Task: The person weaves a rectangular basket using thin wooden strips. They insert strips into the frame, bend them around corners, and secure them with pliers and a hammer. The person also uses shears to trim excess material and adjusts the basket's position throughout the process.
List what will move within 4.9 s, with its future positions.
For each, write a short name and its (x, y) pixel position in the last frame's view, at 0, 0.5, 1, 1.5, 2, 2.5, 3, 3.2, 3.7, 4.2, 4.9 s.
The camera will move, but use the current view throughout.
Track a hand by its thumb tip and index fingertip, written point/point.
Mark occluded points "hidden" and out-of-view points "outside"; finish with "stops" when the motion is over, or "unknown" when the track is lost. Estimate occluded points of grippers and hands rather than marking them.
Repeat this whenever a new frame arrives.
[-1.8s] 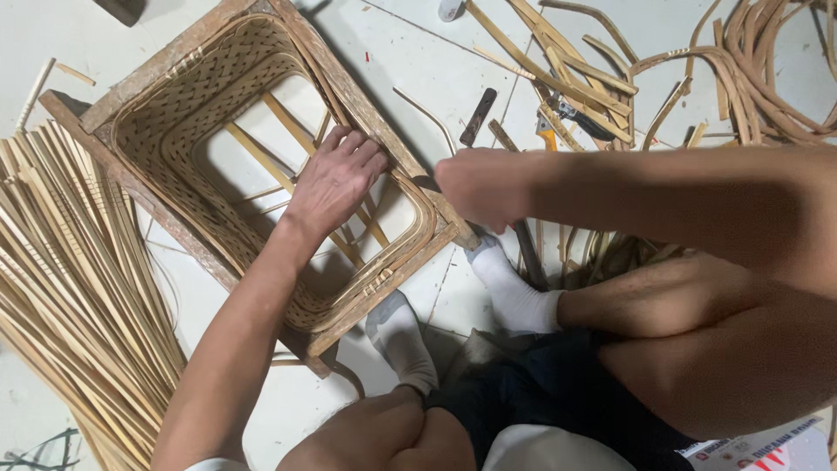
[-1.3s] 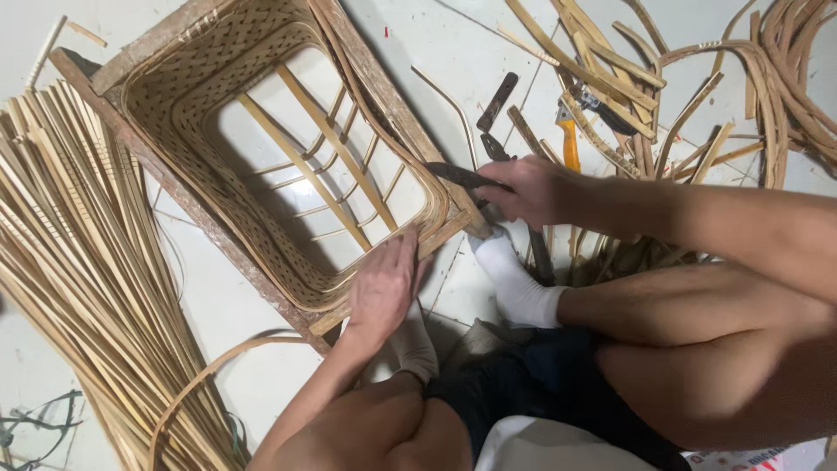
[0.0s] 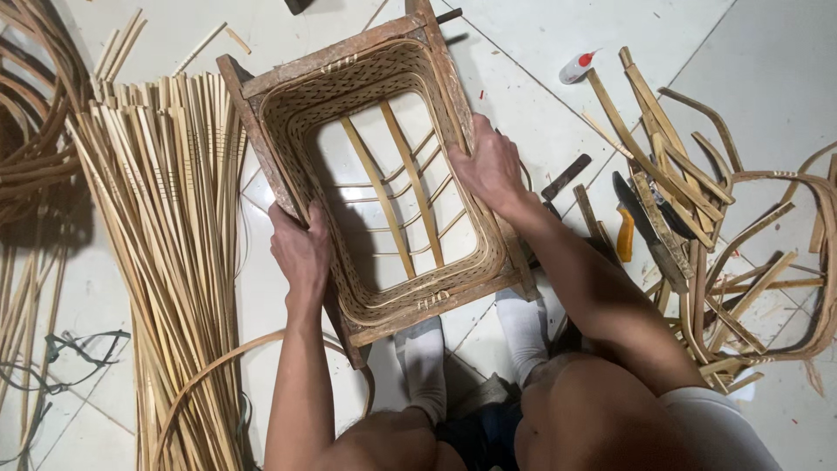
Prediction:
woven basket in wooden frame: (377, 181) (378, 180) (383, 189) (387, 191) (401, 198) (389, 189) (394, 183) (399, 199) (415, 199) (415, 182) (407, 204)
long knife with wooden handle: (650, 233) (650, 233) (650, 233) (658, 232) (611, 137) (245, 92) (179, 107) (172, 100) (220, 94) (214, 99) (284, 67)
left hand: (313, 207)/(297, 213) (318, 206)/(279, 191) (331, 205)/(272, 183) (325, 221)/(289, 192) (331, 219)/(307, 195) (334, 213)/(312, 187) (338, 203)/(321, 181) (352, 201)/(292, 189) (350, 197)/(304, 190) (346, 201)/(303, 191) (323, 189)/(284, 159)
right hand: (455, 146)/(475, 121) (459, 167)/(485, 145) (525, 183)/(536, 140) (636, 230)/(659, 223) (562, 137)/(536, 118) (319, 121)/(311, 108) (275, 140)/(280, 122) (252, 144)/(254, 129) (238, 105)/(245, 97) (292, 135)/(297, 110) (312, 50)/(311, 59)

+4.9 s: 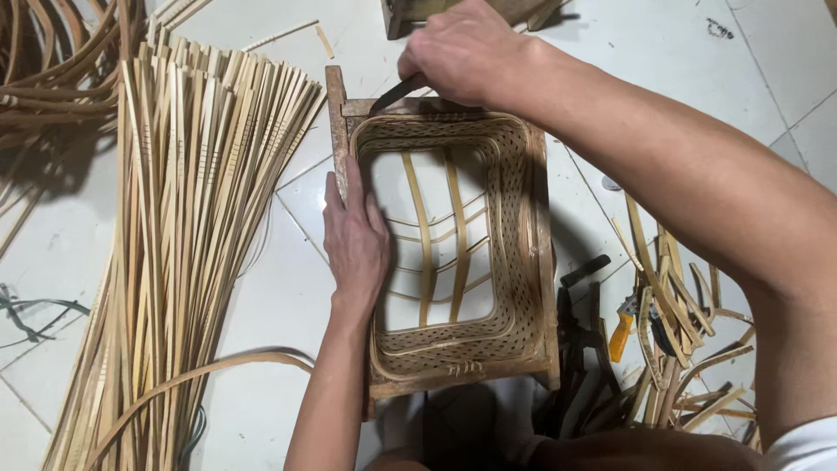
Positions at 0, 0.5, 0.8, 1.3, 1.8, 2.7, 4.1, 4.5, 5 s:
woven basket in wooden frame: (447, 242) (449, 231) (447, 218) (444, 223) (445, 221) (437, 202) (467, 184) (442, 189) (406, 222)
long knife with wooden handle: (418, 81) (396, 60) (370, 62) (311, 66) (463, 144) (697, 265) hidden hidden (630, 350)
left hand: (371, 199)/(345, 157) (373, 196)/(341, 159) (379, 218)/(355, 183) (374, 217)/(356, 182) (376, 208)/(333, 193) (365, 255)/(338, 237) (385, 288)/(402, 198) (382, 286)/(386, 252) (410, 341)/(401, 281)
right hand: (421, 73)/(414, 80) (384, 81)/(386, 84) (412, 87)/(408, 77) (347, 136)/(363, 120) (289, 85)/(289, 80) (688, 247)/(682, 206) (602, 264)/(603, 232) (591, 204)/(604, 202) (613, 376)/(608, 373)

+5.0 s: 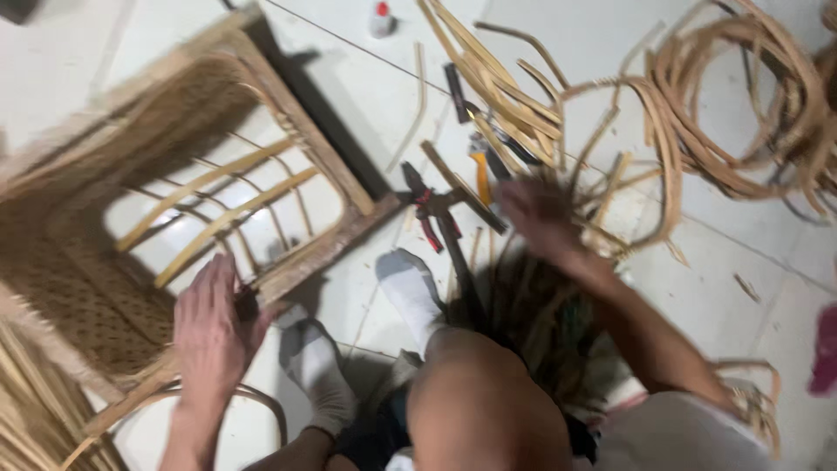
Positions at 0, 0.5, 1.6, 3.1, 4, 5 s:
woven basket in wooden frame: (183, 216) (190, 211) (147, 220) (141, 237) (134, 243) (141, 241)
long knife with wooden handle: (504, 164) (511, 214) (481, 168) stops
left hand: (285, 307)/(232, 267) (268, 296)/(241, 276) (243, 287)/(245, 275) (245, 332)/(215, 297) (243, 329)/(214, 295) (241, 322)/(216, 289)
right hand: (501, 197)/(501, 196) (524, 246)/(524, 241) (583, 331)/(588, 320) (350, 247)/(344, 217) (349, 247)/(351, 206) (338, 260)/(346, 218)

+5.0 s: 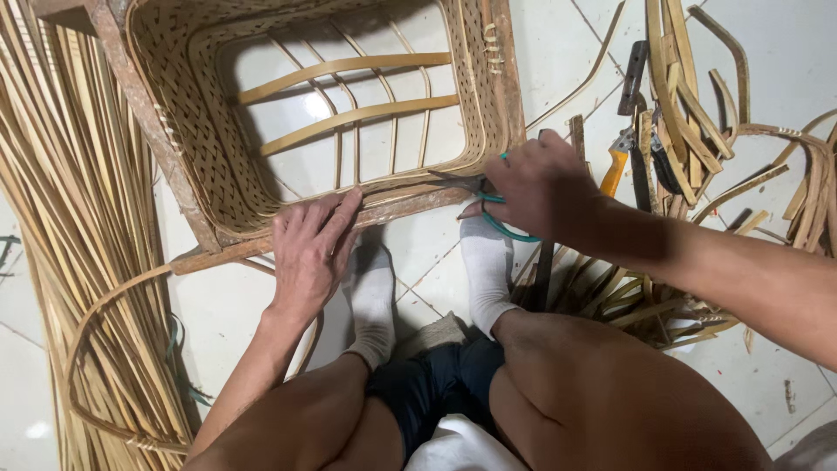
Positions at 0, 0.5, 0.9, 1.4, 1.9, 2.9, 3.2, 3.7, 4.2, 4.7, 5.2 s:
woven basket in wooden frame: (307, 102) (316, 100) (321, 106) (330, 102) (331, 100) (335, 103) (337, 100) (345, 100) (341, 101) (347, 99) (363, 101)
green-handled scissors: (481, 187) (472, 185) (480, 189) (469, 188) (462, 188) (454, 189) (440, 185) (435, 193) (431, 193) (418, 191) (418, 192)
left hand: (357, 229)/(356, 189) (355, 231)/(354, 190) (356, 236)/(349, 194) (356, 241)/(342, 202) (353, 241)/(345, 201) (348, 240)/(346, 202) (349, 242)/(346, 202) (349, 241)/(347, 204) (349, 245)/(344, 209) (350, 242)/(341, 207) (331, 250)/(319, 218)
right hand: (477, 217)/(512, 180) (472, 208)/(515, 177) (479, 215)/(506, 177) (467, 220)/(502, 180) (464, 219)/(501, 184) (462, 207)/(481, 171) (450, 219)/(469, 171) (450, 222)/(465, 181) (441, 223)/(454, 178) (430, 220)/(445, 175) (427, 227)/(445, 180)

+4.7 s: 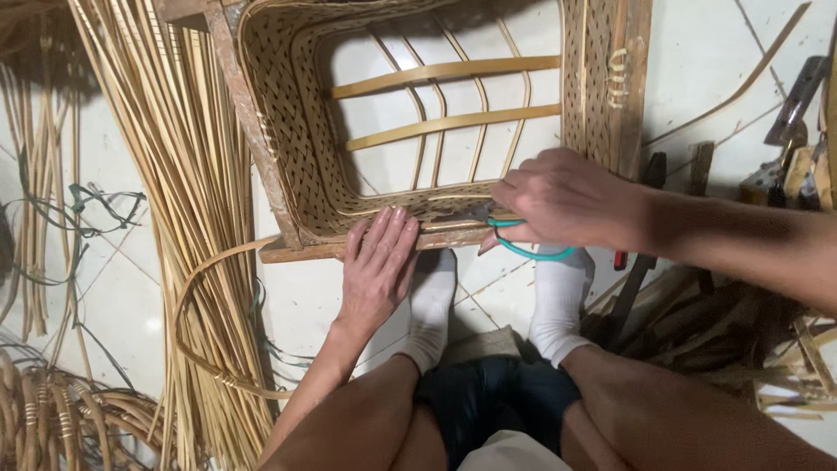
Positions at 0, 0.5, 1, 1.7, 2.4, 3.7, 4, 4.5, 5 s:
woven basket in wooden frame: (429, 107) (446, 108) (449, 117) (468, 106) (469, 105) (437, 196) (456, 193) (474, 179) (425, 189)
green-handled scissors: (489, 213) (489, 215) (485, 225) (479, 216) (468, 221) hidden hidden hidden hidden
rattan hoop: (281, 321) (281, 321) (281, 321) (281, 321) (281, 321) (281, 321) (281, 321) (281, 321) (307, 339)
left hand: (412, 251)/(409, 220) (393, 256)/(386, 228) (396, 260)/(390, 231) (389, 251)/(376, 223) (391, 254)/(378, 227) (382, 261)/(385, 236) (405, 244)/(375, 206) (412, 71)/(324, 17) (262, 337)/(225, 341)
right hand: (497, 245)/(522, 200) (493, 253)/(520, 206) (488, 258)/(516, 211) (476, 256)/(509, 206) (473, 254)/(502, 210) outside outside (770, 163)/(788, 147) (732, 180)/(734, 157)

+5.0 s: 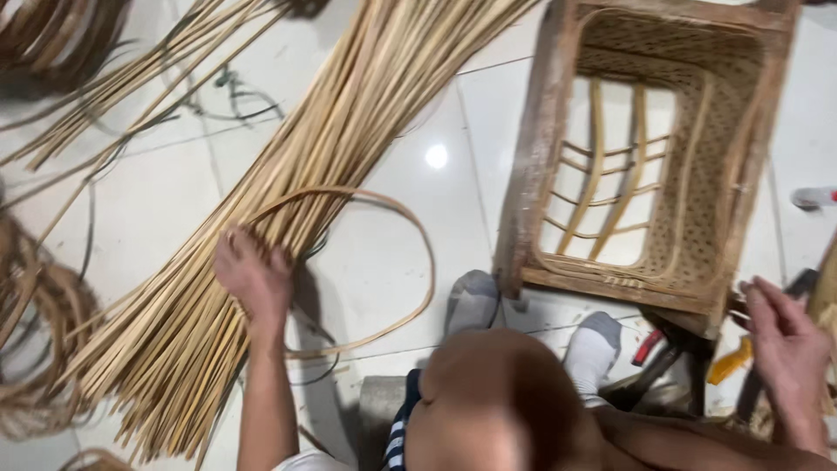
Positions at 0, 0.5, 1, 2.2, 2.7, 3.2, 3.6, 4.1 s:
rattan hoop: (333, 272) (305, 220) (218, 150) (236, 150) stops
long thin wooden strip: hidden hidden hidden (679, 249) (646, 253) (640, 309) outside outside
left hand: (288, 246)/(257, 224) (219, 268)/(211, 263) (197, 227)/(185, 233) (542, 291)/(542, 268) (393, 268)/(404, 257) (354, 242)/(331, 232) (484, 91)/(499, 35) (558, 171)/(570, 121)
right hand: (757, 305)/(754, 295) (782, 271)/(790, 263) (795, 301)/(805, 295) outside (772, 215)/(766, 189) outside outside outside

